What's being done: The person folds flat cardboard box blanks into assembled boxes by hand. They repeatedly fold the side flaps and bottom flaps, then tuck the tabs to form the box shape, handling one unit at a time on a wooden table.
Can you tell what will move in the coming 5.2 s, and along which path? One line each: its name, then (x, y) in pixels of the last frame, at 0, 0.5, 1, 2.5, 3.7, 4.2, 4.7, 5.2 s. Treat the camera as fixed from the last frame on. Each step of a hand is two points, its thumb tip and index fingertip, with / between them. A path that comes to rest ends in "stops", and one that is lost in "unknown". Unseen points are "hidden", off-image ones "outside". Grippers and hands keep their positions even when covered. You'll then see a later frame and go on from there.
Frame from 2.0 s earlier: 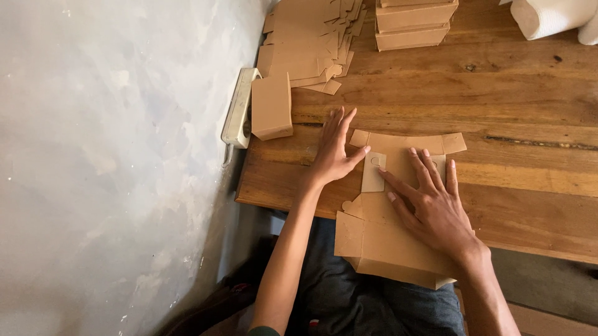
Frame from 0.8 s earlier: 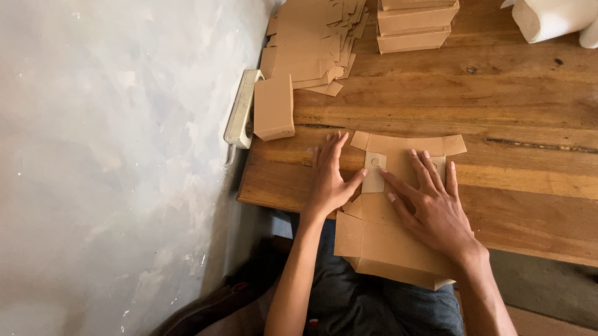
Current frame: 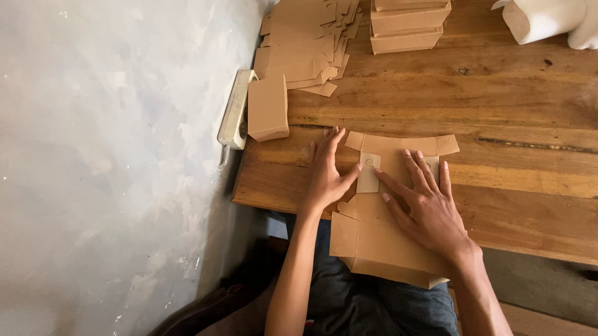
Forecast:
flat brown cardboard box blank: (394, 209) (396, 211) (395, 209) (395, 210) (396, 211) (396, 210) (401, 207) (416, 164)
left hand: (361, 164)/(344, 130) (359, 187)/(340, 150) (361, 163)/(343, 129) (359, 176)/(342, 143) (367, 187)/(345, 154) (366, 165)/(342, 138) (374, 186)/(361, 166) (362, 148)/(363, 140)
right hand: (385, 197)/(374, 169) (386, 198)/(375, 170) (385, 198)/(376, 168) (385, 198)/(376, 168) (382, 198)/(379, 176) (383, 199)/(381, 178) (440, 192)/(451, 155) (486, 160)/(494, 142)

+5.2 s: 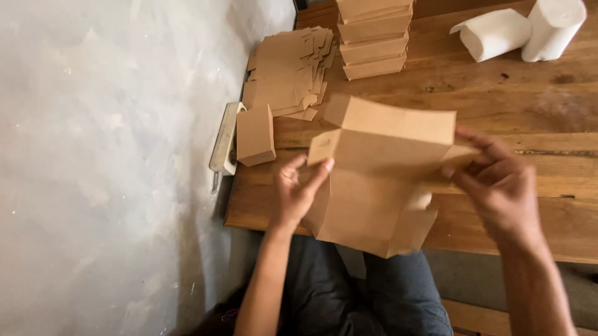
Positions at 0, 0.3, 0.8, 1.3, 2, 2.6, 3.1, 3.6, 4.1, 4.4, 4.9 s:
flat brown cardboard box blank: (381, 177) (411, 160) (385, 181) (394, 182) (389, 177) (382, 177) (386, 176) (385, 176) (386, 176) (386, 177) (381, 189)
left hand: (330, 167)/(331, 160) (334, 164)/(324, 146) (324, 192)/(349, 194) (403, 201)/(396, 162) (412, 159)/(404, 121) (405, 166)/(398, 119) (403, 168)/(395, 116) (402, 169)/(395, 117) (406, 173)/(397, 120) (405, 175)/(398, 121) (400, 190)/(399, 128)
right hand: (444, 169)/(449, 152) (488, 158)/(502, 125) (466, 198)/(441, 189) (437, 181)/(429, 169) (412, 164)/(419, 152) (397, 144)/(405, 104) (414, 154)/(433, 109) (412, 168)/(438, 123) (403, 141)/(435, 93) (402, 138)/(433, 93) (408, 188)/(436, 137)

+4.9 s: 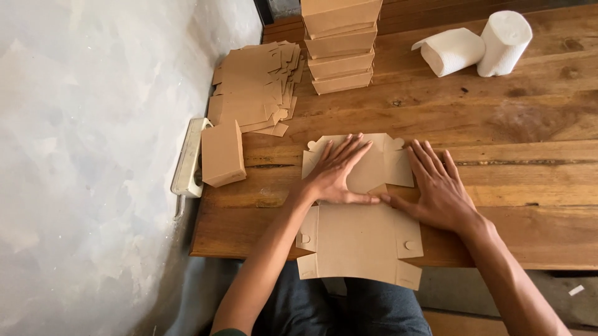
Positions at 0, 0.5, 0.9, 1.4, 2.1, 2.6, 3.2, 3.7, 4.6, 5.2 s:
left hand: (376, 207)/(371, 144) (379, 208)/(365, 142) (378, 202)/(363, 141) (378, 197)/(360, 139) (373, 196)/(359, 134) (377, 198)/(359, 138) (373, 195)/(358, 136) (378, 198)/(360, 138) (373, 196)/(357, 135) (366, 192)/(350, 132)
right hand: (384, 204)/(407, 151) (381, 191)/(406, 133) (379, 184)/(397, 124) (381, 197)/(406, 140) (385, 199)/(419, 152) (376, 175)/(418, 133) (387, 205)/(426, 163) (379, 181)/(419, 147) (388, 202)/(417, 160) (374, 176)/(406, 148)

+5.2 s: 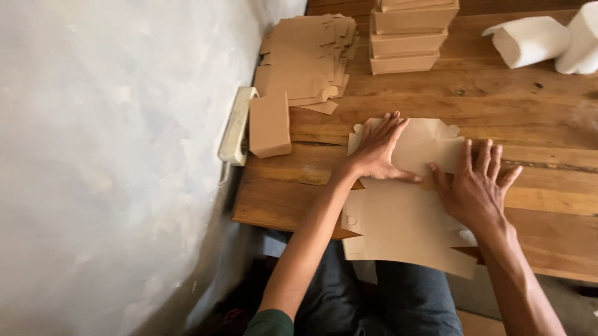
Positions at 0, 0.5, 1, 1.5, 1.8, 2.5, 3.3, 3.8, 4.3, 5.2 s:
flat brown cardboard box blank: (404, 191) (398, 184) (394, 186) (410, 193) (438, 199) (448, 201) (446, 203) stops
left hand: (419, 181)/(407, 117) (353, 177)/(341, 162) (360, 190)/(357, 166) (372, 191)/(386, 168) (406, 195)/(415, 165) (405, 172)/(397, 132) (413, 202)/(376, 164) (410, 175)/(375, 140) (409, 188)/(371, 157) (405, 170)/(368, 134)
right hand: (431, 166)/(469, 140) (426, 184)/(416, 133) (421, 179)/(405, 143) (401, 185)/(409, 148) (418, 185)/(435, 152) (410, 189)/(434, 150) stops

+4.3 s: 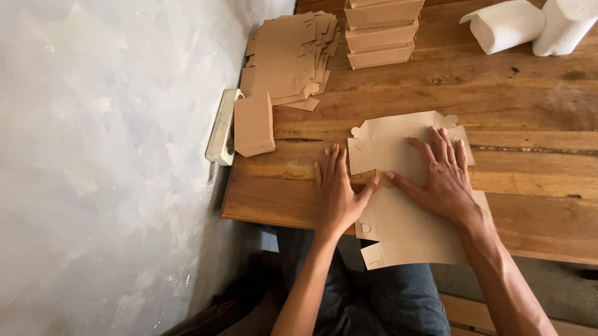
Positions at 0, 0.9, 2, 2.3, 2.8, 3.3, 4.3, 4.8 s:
left hand: (380, 178)/(345, 149) (379, 161)/(344, 127) (380, 179)/(346, 143) (379, 161)/(351, 125) (380, 173)/(354, 136) (378, 188)/(355, 148) (380, 171)/(355, 136) (377, 190)/(351, 150)

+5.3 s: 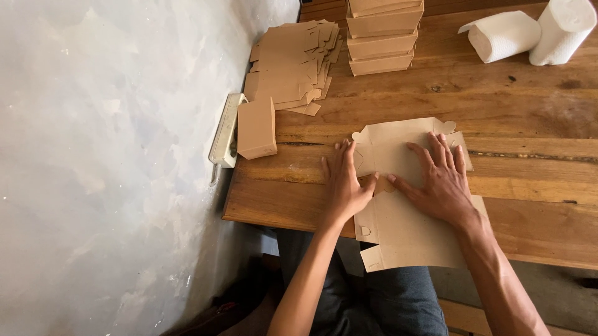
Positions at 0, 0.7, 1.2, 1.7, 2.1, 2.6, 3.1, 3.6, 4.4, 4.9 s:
flat brown cardboard box blank: (415, 192) (416, 192) (415, 192) (414, 194) (418, 211) (408, 225) (391, 169) (395, 181) (400, 180) (399, 180)
left hand: (378, 177)/(355, 142) (378, 186)/(354, 147) (378, 185)/(358, 149) (372, 186)/(384, 178) (373, 201)/(374, 196) (361, 191)/(363, 187) (352, 186)/(347, 183) (422, 205)/(407, 156) (418, 208)/(421, 174) (419, 209)/(423, 176)
right hand: (389, 179)/(408, 146) (390, 180)/(408, 147) (392, 179)/(409, 147) (472, 180)/(438, 158) (467, 194)/(447, 190) (473, 198)/(459, 198) (434, 180)/(459, 195) (433, 184)/(431, 170) (423, 169)/(452, 134) (424, 159)/(460, 125)

